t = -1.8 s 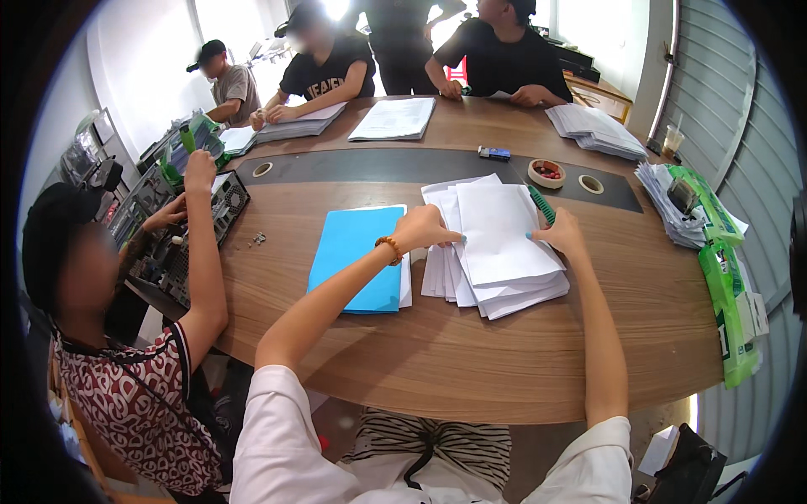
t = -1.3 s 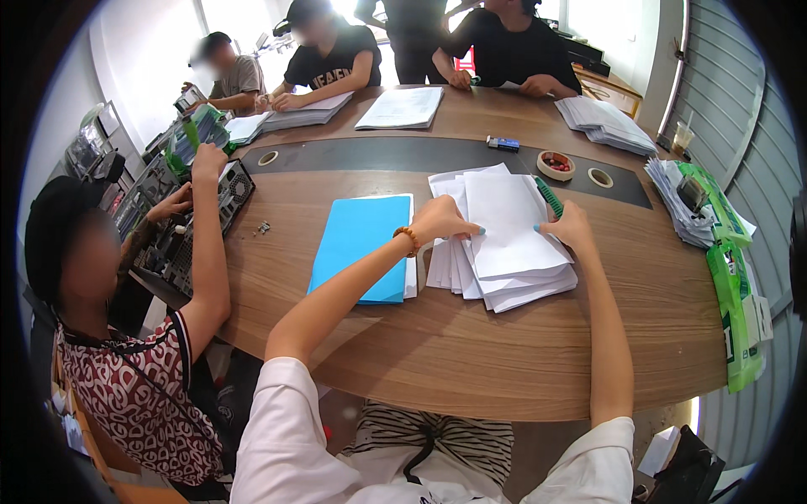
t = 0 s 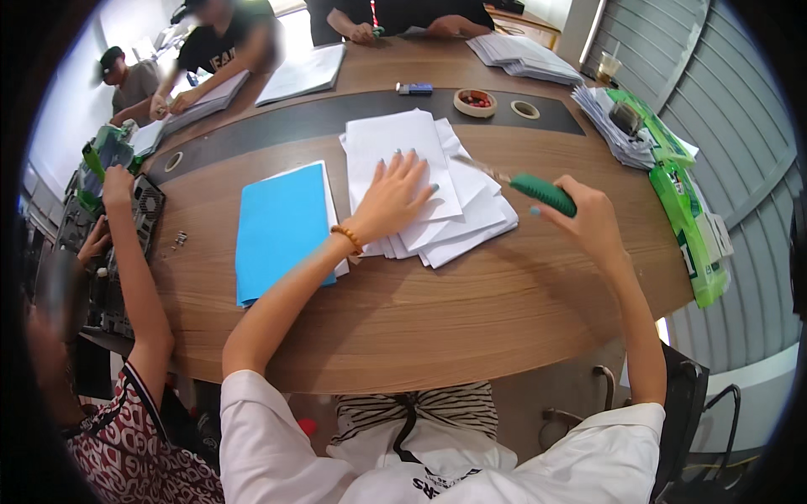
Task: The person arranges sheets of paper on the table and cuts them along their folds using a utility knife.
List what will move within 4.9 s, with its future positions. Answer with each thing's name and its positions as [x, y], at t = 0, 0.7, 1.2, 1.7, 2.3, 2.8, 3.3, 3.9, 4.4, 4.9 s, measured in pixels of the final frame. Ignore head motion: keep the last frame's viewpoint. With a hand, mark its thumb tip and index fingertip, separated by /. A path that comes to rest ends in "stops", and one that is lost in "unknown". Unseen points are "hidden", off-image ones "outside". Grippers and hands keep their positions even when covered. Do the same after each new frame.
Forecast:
green utility knife: [530, 188] [521, 246] [490, 254] [492, 251] [494, 239] [496, 230] [498, 216] [490, 200] [485, 192] [474, 161]
right hand: [537, 209]/[559, 199] [536, 266]/[546, 242] [498, 286]/[512, 247] [499, 280]/[510, 243] [507, 263]/[510, 229] [511, 254]/[512, 220] [517, 236]/[512, 203] [506, 218]/[503, 188] [502, 209]/[498, 178] [490, 179]/[486, 149]

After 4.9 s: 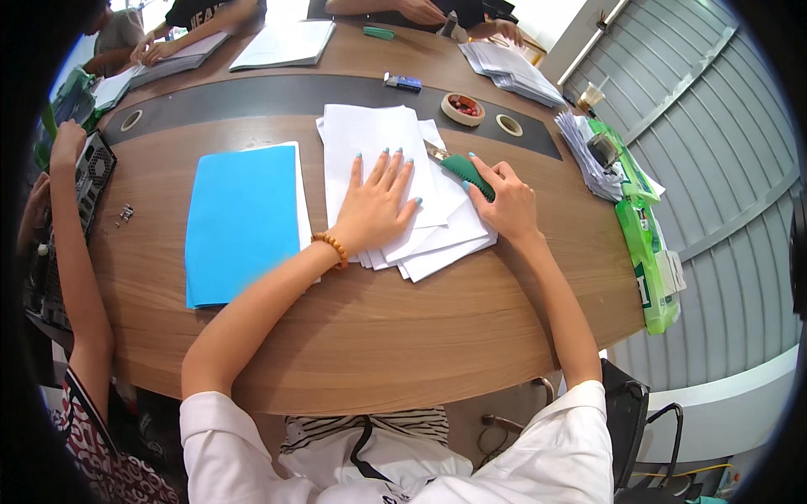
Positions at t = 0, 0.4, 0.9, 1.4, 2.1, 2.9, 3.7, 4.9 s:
green utility knife: [459, 168] [465, 123] [435, 119] [496, 92] [300, 147] [433, 168] [555, 190] [505, 293]
folded white paper sheet: [377, 165] [377, 165] [381, 160] [403, 126] [240, 228] stops
folded white paper sheet: hidden hidden hidden hidden [402, 176] [402, 176] [443, 125] [399, 231]
left hand: [410, 202]/[406, 163] [412, 205]/[406, 166] [408, 193]/[403, 151] [286, 14]/outside unknown
right hand: [471, 189]/[473, 158] [463, 142]/[474, 122] [426, 164]/[433, 159] [460, 140]/[476, 129] [294, 207]/[305, 195] [406, 228]/[439, 193] [521, 183]/[528, 181] [511, 315]/[529, 294]

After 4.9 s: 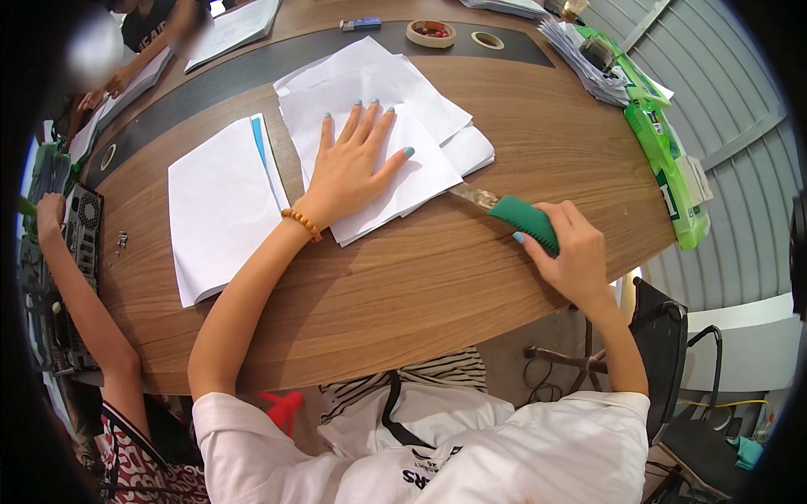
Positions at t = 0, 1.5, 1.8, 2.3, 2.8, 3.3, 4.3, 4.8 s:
green utility knife: [513, 213] [498, 174] [483, 153] [481, 139] [458, 125] [451, 115] [412, 77] outside
folded white paper sheet: [385, 169] [376, 161] [376, 161] [376, 161] [376, 161] [376, 161] [372, 143] [324, 63]
right hand: [524, 238]/[541, 211] [520, 196]/[515, 156] [505, 173]/[497, 134] [503, 159]/[494, 120] [478, 144]/[470, 110] [471, 132]/[466, 99] [409, 114]/[415, 106] [414, 61]/[415, 51]

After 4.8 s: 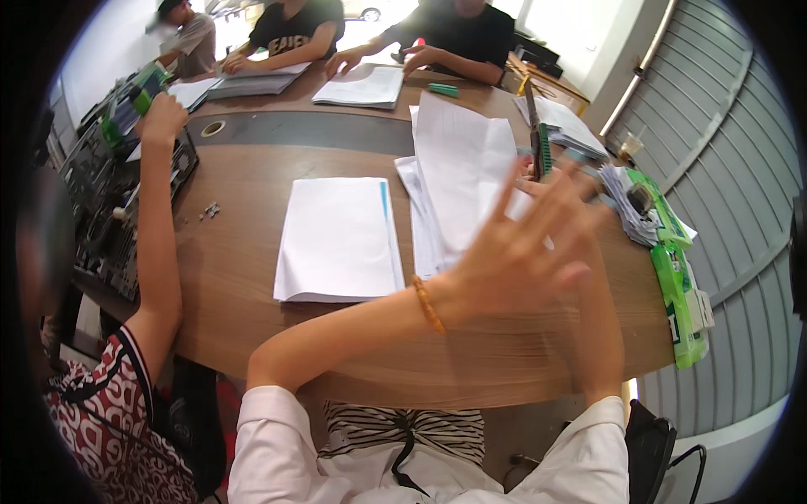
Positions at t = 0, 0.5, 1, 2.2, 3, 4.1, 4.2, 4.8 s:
green utility knife: [540, 141] [384, 178] [524, 165] [474, 227] [528, 217] [518, 239] [514, 239] [532, 328]
folded white paper sheet: [464, 176] [326, 247] [324, 241] stops
folded white paper sheet: hidden [459, 206] [459, 206] [459, 206] [473, 200] [459, 230] [458, 230] [452, 228]
left hand: [565, 259]/[579, 201] [596, 317]/[631, 295] [525, 198]/[536, 160] [440, 234]/[436, 197] [462, 206]/[435, 165] [407, 235]/[433, 217] [408, 242]/[439, 223] [410, 238]/[431, 211]
right hand: [502, 189]/[503, 180] [366, 224]/[378, 214] [502, 183]/[509, 183] [458, 267]/[488, 247] [507, 231]/[518, 228] [507, 271]/[512, 264] [503, 270]/[509, 262] [538, 349]/[553, 325]

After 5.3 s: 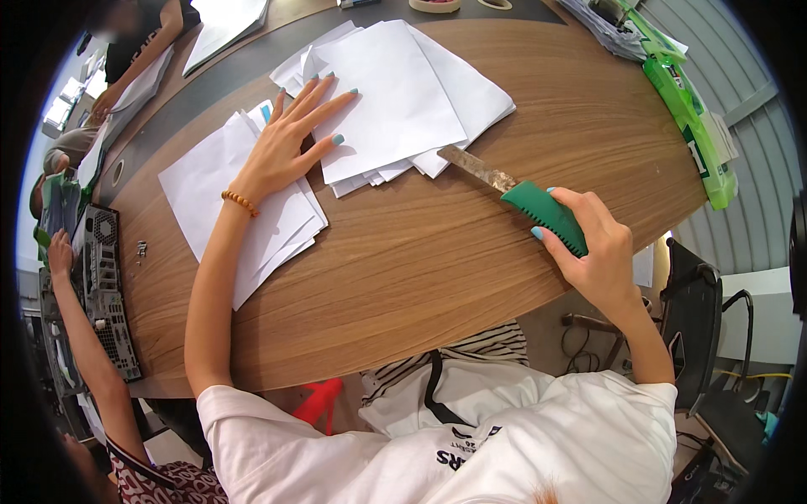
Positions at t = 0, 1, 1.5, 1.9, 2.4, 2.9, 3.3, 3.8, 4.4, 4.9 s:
green utility knife: [530, 202] [532, 197] [534, 195] [533, 197] [534, 191] [487, 167] [523, 172] [517, 156] [500, 133] [505, 131]
right hand: [543, 232]/[557, 193] [548, 225]/[561, 190] [550, 228]/[564, 191] [549, 227]/[563, 191] [549, 221]/[562, 185] [503, 198]/[519, 164] [537, 196]/[552, 173] [533, 181]/[545, 155] [518, 154]/[527, 130] [524, 151]/[532, 128]

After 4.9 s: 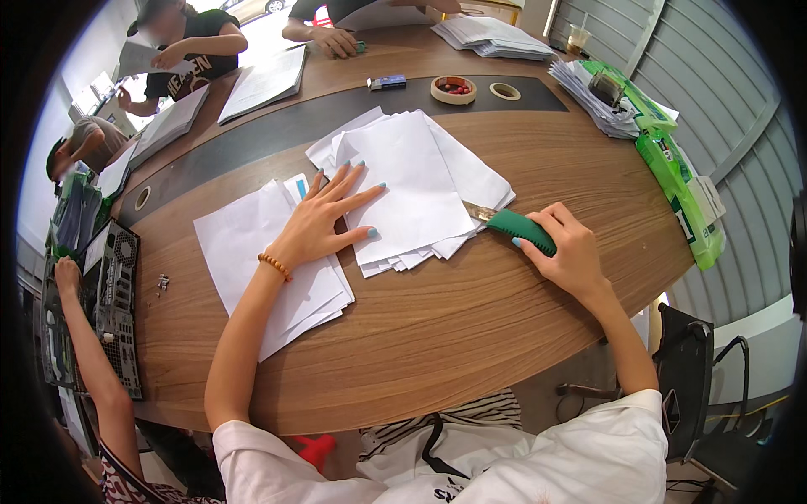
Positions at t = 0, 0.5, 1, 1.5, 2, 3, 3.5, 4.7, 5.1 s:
green utility knife: [508, 223] [508, 215] [507, 208] [503, 201] [499, 195] [491, 179] [482, 167] [467, 147] [471, 144]
right hand: [524, 241]/[532, 220] [523, 233]/[531, 214] [521, 224]/[528, 205] unknown

